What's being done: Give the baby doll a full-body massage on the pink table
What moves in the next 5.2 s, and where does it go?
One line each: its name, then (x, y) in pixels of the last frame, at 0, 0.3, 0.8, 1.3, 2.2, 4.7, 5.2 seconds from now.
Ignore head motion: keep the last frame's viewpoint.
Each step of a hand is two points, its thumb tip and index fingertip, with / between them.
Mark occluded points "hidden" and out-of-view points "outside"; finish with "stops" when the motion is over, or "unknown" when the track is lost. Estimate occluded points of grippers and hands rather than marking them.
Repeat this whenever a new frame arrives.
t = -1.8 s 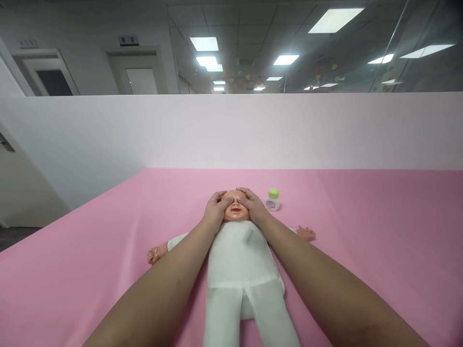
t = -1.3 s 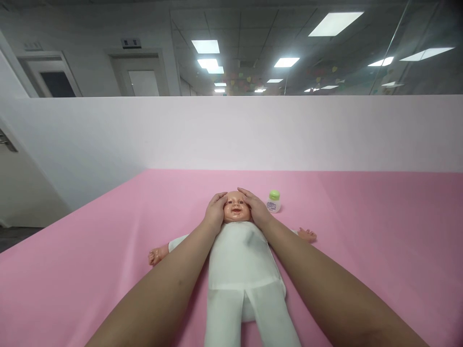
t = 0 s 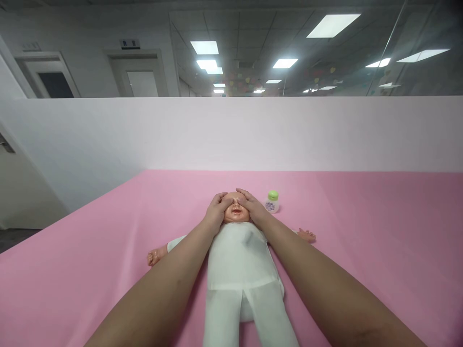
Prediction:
baby doll in white bodysuit: (241, 264) (241, 264) (240, 264) (240, 264) (236, 258) (235, 250) (235, 250)

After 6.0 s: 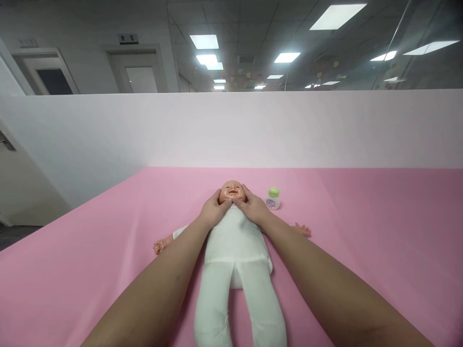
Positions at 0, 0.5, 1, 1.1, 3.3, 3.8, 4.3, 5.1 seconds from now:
left hand: (232, 199)/(228, 191) (223, 191)/(225, 190) unknown
right hand: (234, 198)/(244, 184) (241, 191)/(242, 184) (235, 199)/(243, 183) (237, 196)/(242, 184) (240, 191)/(238, 187) (234, 199)/(238, 188) (240, 191)/(236, 188) (236, 198)/(237, 189)

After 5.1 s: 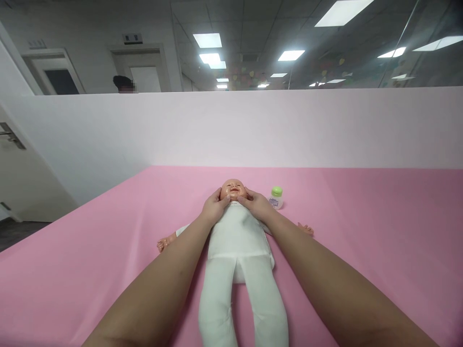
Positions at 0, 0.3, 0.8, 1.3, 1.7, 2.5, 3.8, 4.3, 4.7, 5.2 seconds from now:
right hand: (239, 197)/(240, 188) (241, 192)/(239, 190) (237, 197)/(239, 190) (244, 192)/(242, 188) (245, 198)/(246, 199) (269, 217)/(273, 220) (274, 206)/(275, 189) (226, 255)/(226, 214) (226, 269)/(225, 219) (230, 257)/(228, 218)

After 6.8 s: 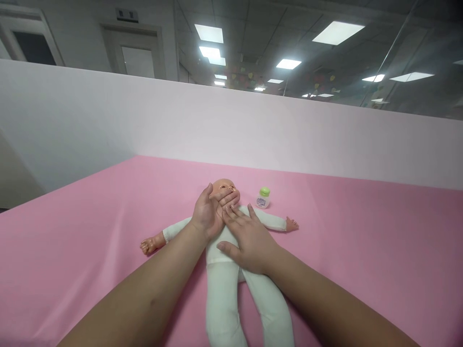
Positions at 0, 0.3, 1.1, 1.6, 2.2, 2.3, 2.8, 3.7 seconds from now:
left hand: (212, 184)/(231, 188) (219, 185)/(238, 192) (223, 186)/(244, 196) (217, 185)/(235, 191) (227, 198)/(230, 205) (218, 201)/(221, 207) (215, 202)/(218, 207) unknown
right hand: (217, 245)/(221, 210) (211, 259)/(217, 210) (217, 245)/(224, 204) (217, 251)/(213, 214) (246, 212)/(241, 210) (246, 213)/(243, 219) (220, 257)/(206, 252) (245, 212)/(241, 211)

